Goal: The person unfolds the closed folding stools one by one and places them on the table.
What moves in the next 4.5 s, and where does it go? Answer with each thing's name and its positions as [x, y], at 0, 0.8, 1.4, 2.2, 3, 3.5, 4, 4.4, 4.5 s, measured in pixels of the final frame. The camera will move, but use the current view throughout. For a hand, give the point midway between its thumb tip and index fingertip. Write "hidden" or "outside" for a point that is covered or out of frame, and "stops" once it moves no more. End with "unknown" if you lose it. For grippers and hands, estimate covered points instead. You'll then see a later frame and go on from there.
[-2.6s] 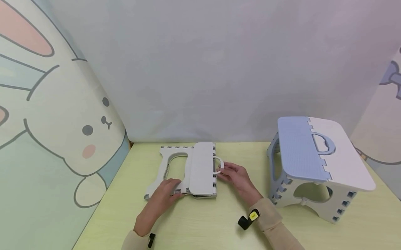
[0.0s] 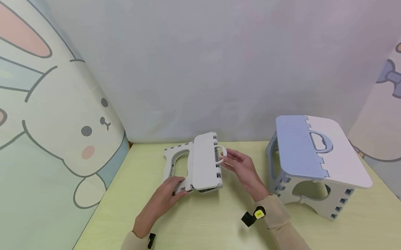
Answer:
white folding stool: [195, 165] [198, 164] [200, 163] [202, 162] [203, 161] stops
left hand: [185, 190] [187, 190] [190, 191] [193, 191] [196, 192] [196, 191] [198, 191] stops
right hand: [225, 156] [226, 153] [228, 150] [229, 148] [230, 146] [228, 143] [227, 139] [226, 137] [225, 136]

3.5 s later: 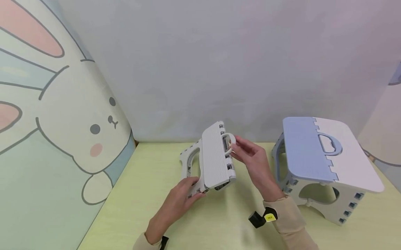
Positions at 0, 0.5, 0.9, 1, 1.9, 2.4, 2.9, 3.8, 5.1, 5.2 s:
left hand: [202, 191] [204, 191] [205, 190] [205, 190] [209, 188] [209, 188] [211, 186] [213, 186] stops
right hand: [234, 143] [233, 140] [232, 137] [232, 137] [230, 133] [227, 131] [225, 129] [219, 126] [207, 124] [207, 124]

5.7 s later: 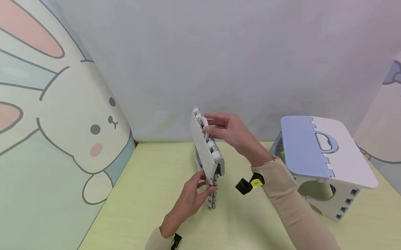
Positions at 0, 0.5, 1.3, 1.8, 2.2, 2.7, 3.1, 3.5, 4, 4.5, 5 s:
right hand: [204, 122] [199, 124] [195, 126] [199, 130] [202, 136] [207, 139] [212, 142] [215, 144] [217, 149] [218, 155] [219, 161]

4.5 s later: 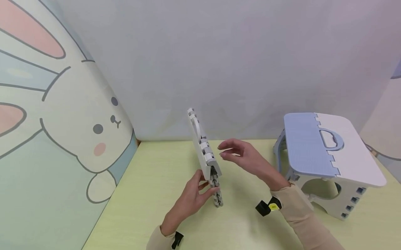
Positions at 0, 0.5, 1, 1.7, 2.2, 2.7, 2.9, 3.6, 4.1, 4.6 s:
right hand: [220, 153] [221, 160] [220, 168] [219, 175] [217, 181] stops

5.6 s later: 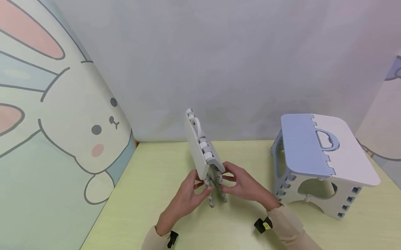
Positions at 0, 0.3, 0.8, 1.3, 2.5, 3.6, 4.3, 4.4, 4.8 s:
left hand: [209, 182] [208, 182] [206, 180] [204, 179] [202, 179] [199, 180] stops
right hand: [218, 180] [220, 179] [221, 179] [222, 178] [224, 176] [225, 174] stops

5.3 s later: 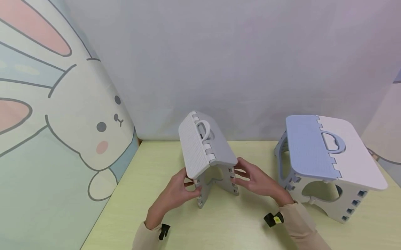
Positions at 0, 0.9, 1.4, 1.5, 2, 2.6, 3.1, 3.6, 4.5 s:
left hand: [199, 179] [198, 179] [198, 179] [198, 179] [197, 179] [198, 181] [195, 181] [189, 182] [179, 174]

